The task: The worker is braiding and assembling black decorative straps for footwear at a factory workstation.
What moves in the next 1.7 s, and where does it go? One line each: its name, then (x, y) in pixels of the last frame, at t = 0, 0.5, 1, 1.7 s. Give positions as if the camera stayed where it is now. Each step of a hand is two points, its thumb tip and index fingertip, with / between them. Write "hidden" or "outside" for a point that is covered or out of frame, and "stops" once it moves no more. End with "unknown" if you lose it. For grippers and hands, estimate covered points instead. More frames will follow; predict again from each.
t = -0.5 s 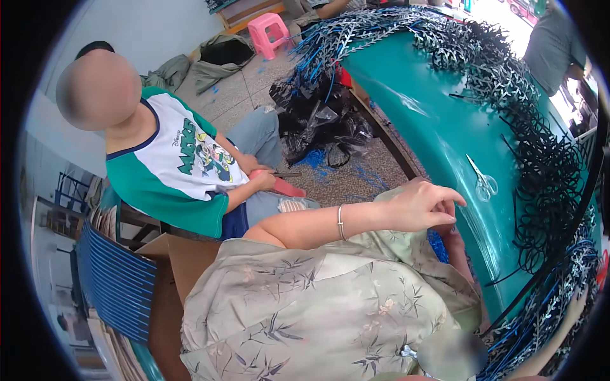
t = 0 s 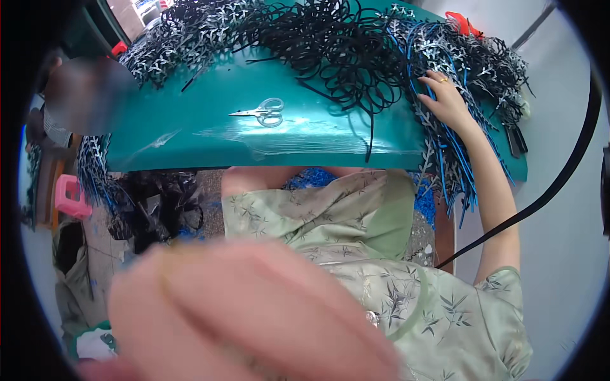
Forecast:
thin blue strap: hidden hidden (426, 70) (500, 84)
right hand: (422, 96)/(422, 78) (424, 82)/(427, 75) (423, 79)/(426, 78) (573, 63)/(570, 63)

